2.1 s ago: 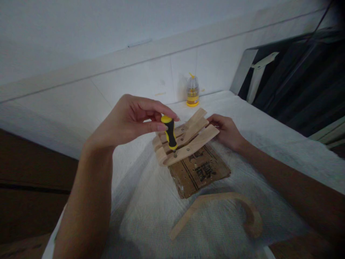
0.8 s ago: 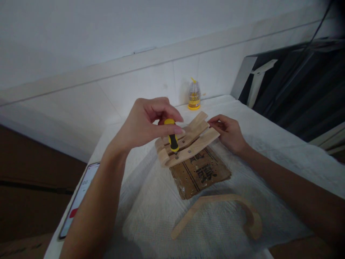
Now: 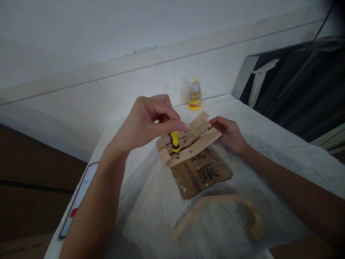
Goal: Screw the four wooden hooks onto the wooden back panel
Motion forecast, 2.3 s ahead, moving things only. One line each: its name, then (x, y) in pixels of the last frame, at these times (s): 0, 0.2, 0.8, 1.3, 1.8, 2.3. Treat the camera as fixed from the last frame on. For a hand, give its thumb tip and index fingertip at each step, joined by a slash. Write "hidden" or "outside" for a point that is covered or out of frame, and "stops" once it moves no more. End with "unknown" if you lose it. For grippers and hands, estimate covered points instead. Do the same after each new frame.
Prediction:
left hand: (188, 126)/(181, 129) (189, 133)/(180, 127) (184, 128)/(186, 126) (188, 131)/(183, 119) (182, 135)/(178, 124) (181, 130)/(179, 127)
right hand: (207, 130)/(207, 128) (206, 131)/(207, 128) (208, 136)/(206, 131) (208, 136)/(205, 134) (207, 136)/(206, 137) (214, 121)/(214, 118)

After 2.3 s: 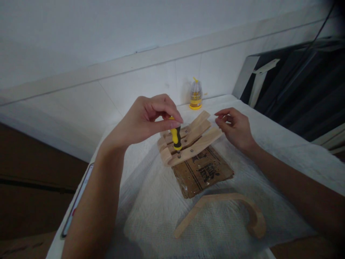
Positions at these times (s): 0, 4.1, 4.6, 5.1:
yellow and black screwdriver: (176, 135) (187, 139) (194, 137) (187, 139)
left hand: (183, 129)/(181, 125) (171, 124)/(169, 127) unknown
right hand: (215, 121)/(215, 118) (182, 144)/(189, 142) (185, 139)/(196, 135) (182, 144)/(190, 139)

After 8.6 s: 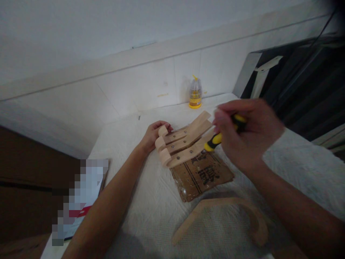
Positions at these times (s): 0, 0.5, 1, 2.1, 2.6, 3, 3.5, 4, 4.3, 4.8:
yellow and black screwdriver: (222, 135) (236, 142) (237, 131) stops
brown panel with three wooden hooks: (194, 158) (195, 157) (194, 157) (200, 164) (218, 149) (212, 156) (206, 163) (196, 166) stops
curved wooden hook: (223, 201) (223, 201) (186, 231) (219, 168) (217, 166) (216, 165) (214, 163) (204, 169) (212, 174) (207, 188)
left hand: (170, 125)/(169, 127) (170, 126)/(168, 127) (165, 121)/(166, 125) (166, 143)/(178, 138) (185, 113)/(185, 120) (173, 132)/(171, 131) (163, 132)/(160, 133) (153, 124)/(151, 124) (154, 124)/(151, 125) (155, 125)/(154, 125)
right hand: (216, 109)/(217, 109) (227, 128)/(226, 127) (192, 251)/(184, 246) (221, 149)/(223, 145) unknown

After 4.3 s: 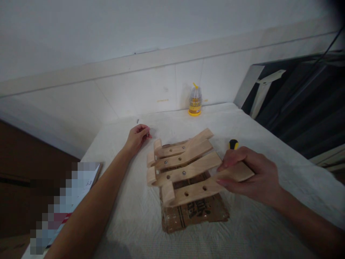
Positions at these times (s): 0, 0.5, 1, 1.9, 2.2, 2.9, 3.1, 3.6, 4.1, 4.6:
brown panel with three wooden hooks: (189, 181) (189, 181) (188, 180) (177, 155) (176, 150) (178, 153) (179, 157) (183, 159) stops
curved wooden hook: (204, 189) (198, 204) (202, 188) (214, 167) (209, 177) (206, 154) (204, 156) (199, 159) stops
left hand: (151, 130)/(148, 130) (152, 131)/(151, 130) (170, 145)/(169, 150) (164, 152)/(156, 147) (164, 150)/(156, 145) (164, 149)/(162, 142) (166, 151)/(164, 145) stops
right hand: (213, 177)/(230, 174) (211, 193)/(227, 202) (209, 156)/(218, 152) (210, 140)/(216, 136) (201, 160)/(197, 147) (205, 138)/(212, 134) (203, 138)/(208, 132) (200, 139)/(206, 134) (199, 140)/(206, 135) (197, 139)/(204, 136)

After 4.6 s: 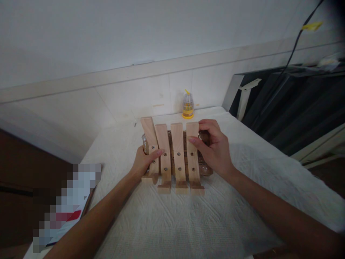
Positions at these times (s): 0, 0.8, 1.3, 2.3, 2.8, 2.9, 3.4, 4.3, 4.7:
brown panel with three wooden hooks: (176, 153) (177, 154) (176, 153) (176, 154) (176, 154) (176, 154) (176, 154) (177, 152) (176, 144)
small metal screw: hidden hidden hidden hidden hidden hidden (139, 154) (179, 158) (194, 152)
left hand: (163, 150)/(162, 147) (163, 151)/(163, 146) (163, 151)/(163, 147) (144, 141)/(144, 143) (145, 142)/(141, 140) (141, 140)/(138, 141) (139, 143)/(139, 146) (177, 159)/(178, 160) (191, 151)/(198, 160)

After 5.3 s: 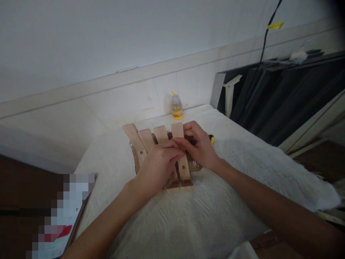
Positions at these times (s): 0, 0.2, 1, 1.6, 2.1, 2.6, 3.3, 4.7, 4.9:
brown panel with three wooden hooks: (163, 147) (164, 146) (163, 147) (165, 156) (164, 154) (165, 155) (164, 150) stops
left hand: (180, 152)/(186, 160) (182, 154)/(187, 162) (181, 157)/(186, 162) (152, 132)/(151, 143) unknown

